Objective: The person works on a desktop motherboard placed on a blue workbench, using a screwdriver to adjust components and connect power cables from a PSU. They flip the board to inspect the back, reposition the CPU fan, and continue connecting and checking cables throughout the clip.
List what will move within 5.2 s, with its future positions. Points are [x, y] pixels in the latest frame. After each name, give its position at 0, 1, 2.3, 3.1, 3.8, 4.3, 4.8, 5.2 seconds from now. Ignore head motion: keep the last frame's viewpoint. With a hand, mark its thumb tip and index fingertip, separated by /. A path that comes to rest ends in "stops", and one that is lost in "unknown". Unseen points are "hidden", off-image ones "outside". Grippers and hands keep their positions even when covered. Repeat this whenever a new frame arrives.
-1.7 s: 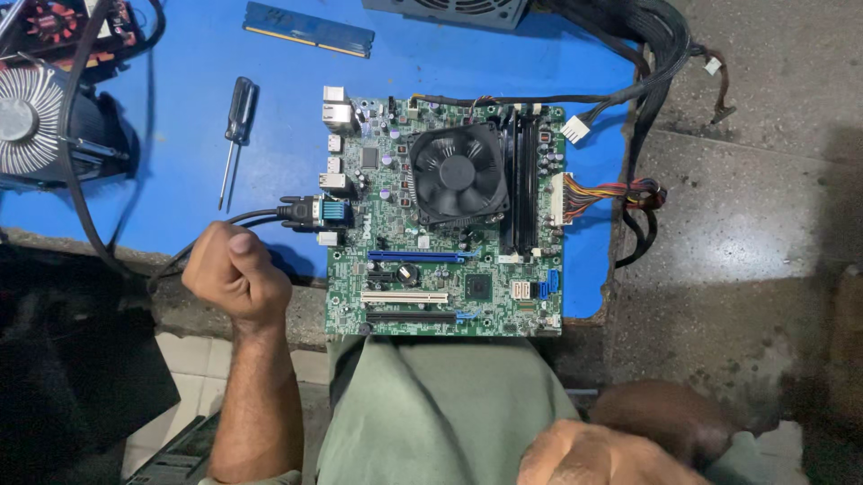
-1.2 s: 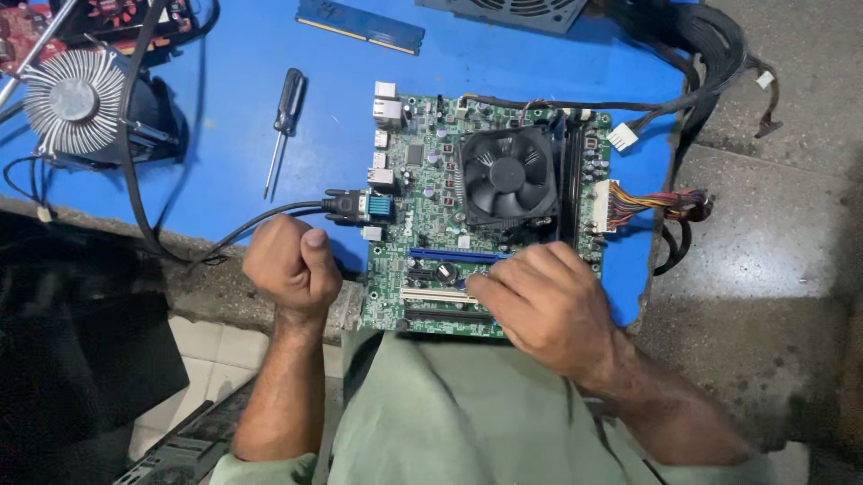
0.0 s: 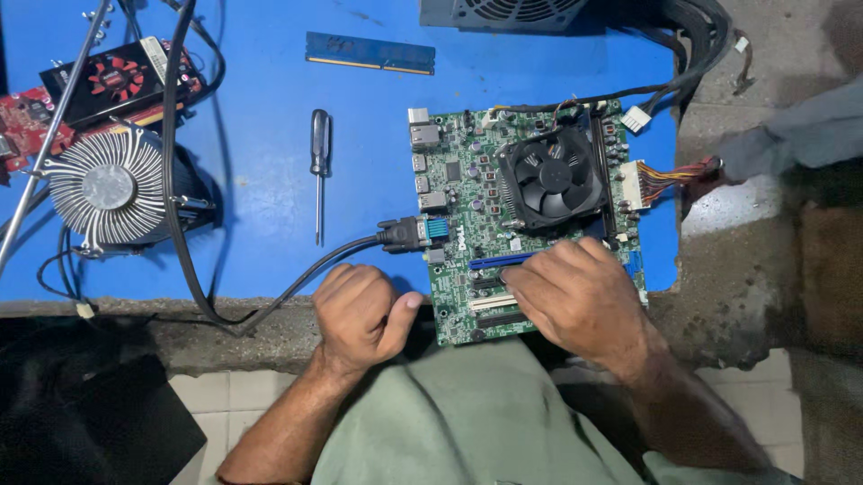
left hand: [417, 289]/[380, 311] [418, 291]/[378, 309] [362, 258]/[353, 261] [382, 263]/[368, 275] [382, 261]/[371, 279] [378, 256]/[367, 280] [367, 262]/[360, 291] [365, 261]/[363, 295]
right hand: [516, 294]/[509, 275] [513, 317]/[509, 277] [688, 251]/[736, 235] [708, 254]/[694, 220] [716, 252]/[695, 221] [692, 248]/[674, 235] [650, 250]/[657, 236] [663, 259]/[665, 250]

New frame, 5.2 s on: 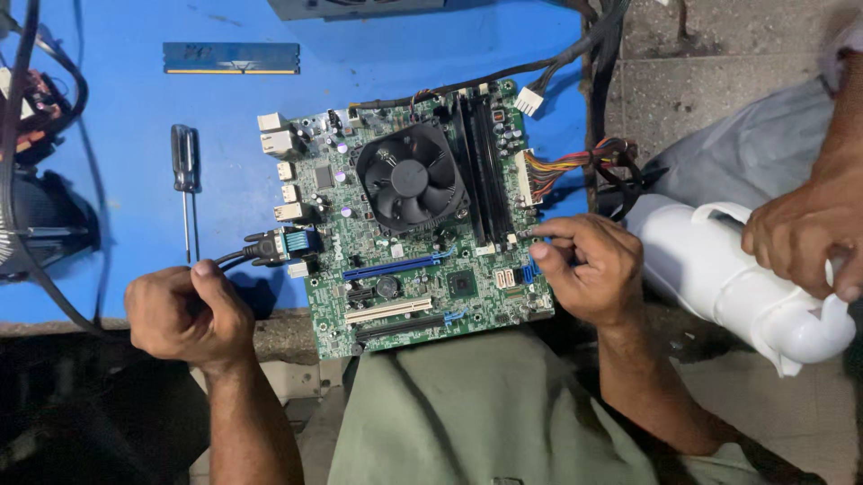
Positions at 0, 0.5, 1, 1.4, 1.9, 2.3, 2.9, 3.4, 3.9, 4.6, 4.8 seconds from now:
green desktop motherboard: [415, 220] [415, 220] [415, 220] [415, 220] [415, 220] [415, 220] [415, 220] [415, 220] [410, 192] [386, 166] [390, 48]
left hand: [195, 257]/[204, 290] [198, 251]/[204, 279] [215, 246]/[216, 278] [202, 249]/[205, 286] [198, 247]/[199, 284] [202, 246]/[199, 282] [229, 271]/[208, 274] [344, 357]/[255, 293] [336, 341]/[278, 289] [147, 304]/[86, 244] outside
right hand: [533, 239]/[541, 227] [539, 241]/[550, 238] [540, 237]/[549, 235] [554, 235]/[556, 232] [556, 235]/[556, 236] [560, 239]/[557, 239] [550, 273]/[556, 239] [492, 320]/[499, 258] [496, 314]/[508, 268] [601, 274]/[682, 129] [654, 65]/outside

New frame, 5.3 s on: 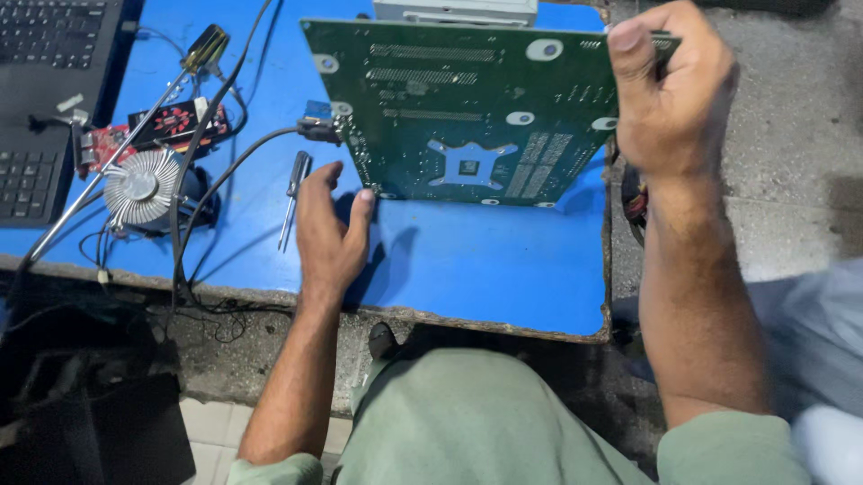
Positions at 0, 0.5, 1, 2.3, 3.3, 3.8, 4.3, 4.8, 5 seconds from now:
green desktop motherboard: [479, 115] [499, 114] [502, 143] [494, 145] [495, 147] [497, 147] [506, 152] [506, 198] [497, 217]
left hand: [365, 193]/[339, 168] [367, 166]/[366, 165] [370, 191]/[370, 211] [372, 191]/[374, 208] [372, 193]/[373, 214] [373, 194]/[372, 216] [399, 199]/[332, 165] [456, 202]/[461, 104] [446, 233]/[443, 156]
right hand: [628, 49]/[627, 52] [641, 125]/[624, 130] [651, 107]/[628, 143] [638, 111]/[619, 143] [637, 117]/[617, 147] [638, 117]/[615, 148] [648, 139]/[623, 157] [704, 180]/[648, 165] [582, 139]/[570, 114]

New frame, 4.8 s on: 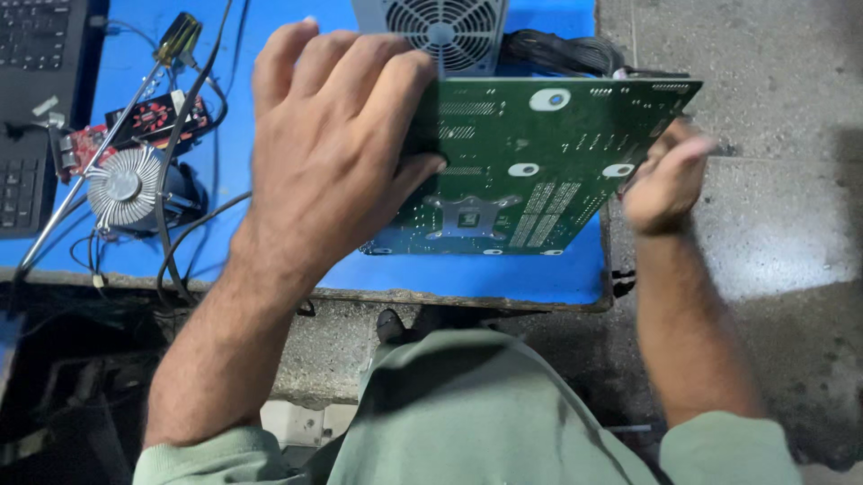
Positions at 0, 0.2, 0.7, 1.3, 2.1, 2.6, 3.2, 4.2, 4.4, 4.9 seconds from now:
green desktop motherboard: [492, 164] [484, 185] [498, 283] [482, 306] [462, 238] [465, 250] stops
CPU cooler with black fan: hidden [483, 114] [475, 138] [468, 126] [424, 108] [438, 171] [473, 173] [484, 197] stops
left hand: [436, 165]/[430, 57] [428, 196]/[415, 112] [407, 285]/[411, 255] [406, 327]/[413, 308] [420, 339]/[417, 293] [446, 146]/[452, 146] [474, 223]/[477, 143] [470, 246]/[471, 174] [471, 247]/[472, 176] [481, 252]/[471, 180]
right hand: [689, 132]/[634, 123] [565, 99]/[554, 76] [495, 180]/[458, 110] [479, 172]/[452, 85] [474, 150]/[447, 132] [464, 207]/[447, 209] [565, 280]/[654, 233] [545, 325]/[591, 264] [543, 323]/[587, 265] [539, 319]/[583, 264]

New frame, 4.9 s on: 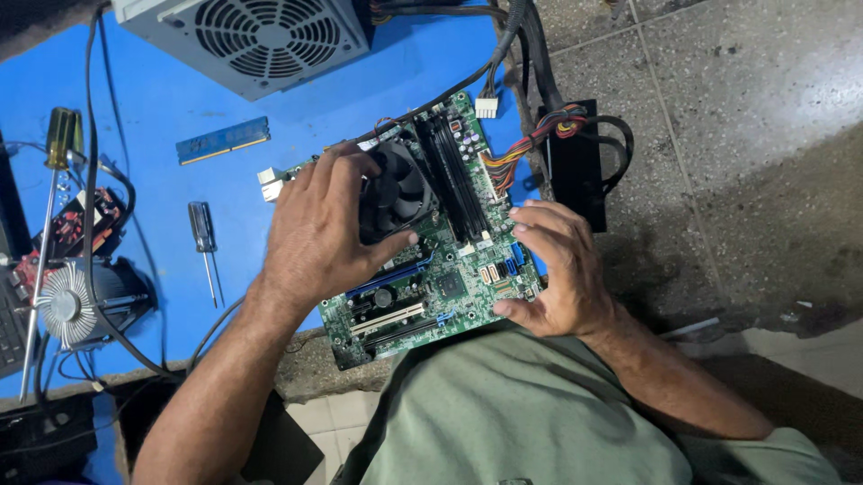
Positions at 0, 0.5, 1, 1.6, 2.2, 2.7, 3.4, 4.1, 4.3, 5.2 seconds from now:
CPU cooler with black fan: [386, 191] [389, 195] [384, 194] [332, 204] [349, 194] stops
small black-handled screwdriver: [206, 249] [206, 249] [206, 249] [206, 249] [206, 249] [206, 249] [205, 240] [191, 223] [274, 184] [398, 207]
black AC power cord: [93, 155] [93, 155] [93, 155] [93, 155] [93, 155] [93, 155] [93, 155] [93, 155] [89, 149] [73, 123]
left hand: [412, 243]/[365, 169] [404, 246]/[365, 169] [405, 251]/[355, 160] [268, 288]/[215, 268] [280, 299]/[247, 263] [247, 324]/[218, 295] [212, 259]/[200, 264] [183, 226]/[156, 209] [111, 26]/[60, 6] outside
right hand: [491, 305]/[521, 228] [493, 304]/[525, 229] [490, 307]/[521, 228] [398, 270]/[362, 165] [377, 241]/[336, 158] [375, 228]/[328, 124] [412, 187]/[412, 120] [149, 237]/[180, 214] [246, 203]/[260, 187] [377, 219]/[379, 202]

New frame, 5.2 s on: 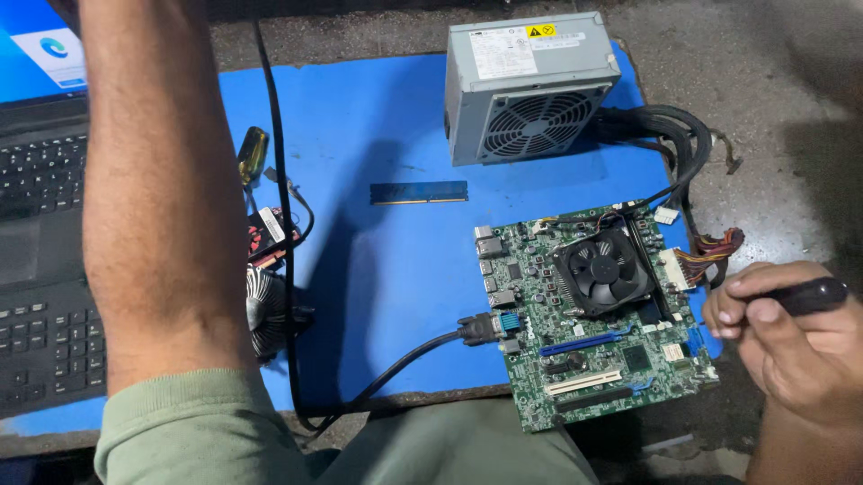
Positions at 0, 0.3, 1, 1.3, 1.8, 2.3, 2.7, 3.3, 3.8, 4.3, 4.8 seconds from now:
small black-handled screwdriver: [775, 302] [744, 190] [618, 40] [614, 44] [619, 50] [613, 54] [727, 136] [765, 321] [762, 326] stops
black AC power cord: [279, 162] [271, 149] [407, 127] [418, 130] [427, 131] [426, 133] [313, 227] stops
grey power supply unit: [529, 89] [529, 89] [511, 88] [512, 85] [517, 89] [517, 101] [509, 142] stops
left hand: outside/[331, 0] [339, 11]/[344, 23] [403, 134]/[399, 127] [412, 139]/[408, 132] [419, 140]/[410, 136] [417, 150]/[407, 142] [405, 203]/[383, 162] [408, 373]/[395, 378] [408, 374]/[395, 384] [412, 375]/[412, 379] [401, 394]/[399, 381]
right hand: [763, 308]/[746, 296] [714, 188]/[706, 186] [577, 44]/[602, 37] [584, 42]/[590, 58] [590, 45]/[593, 53] [580, 53]/[585, 60] [764, 115]/[729, 125] [766, 333]/[772, 311] [757, 349]/[764, 321] [761, 351]/[760, 322] [768, 350]/[755, 319]

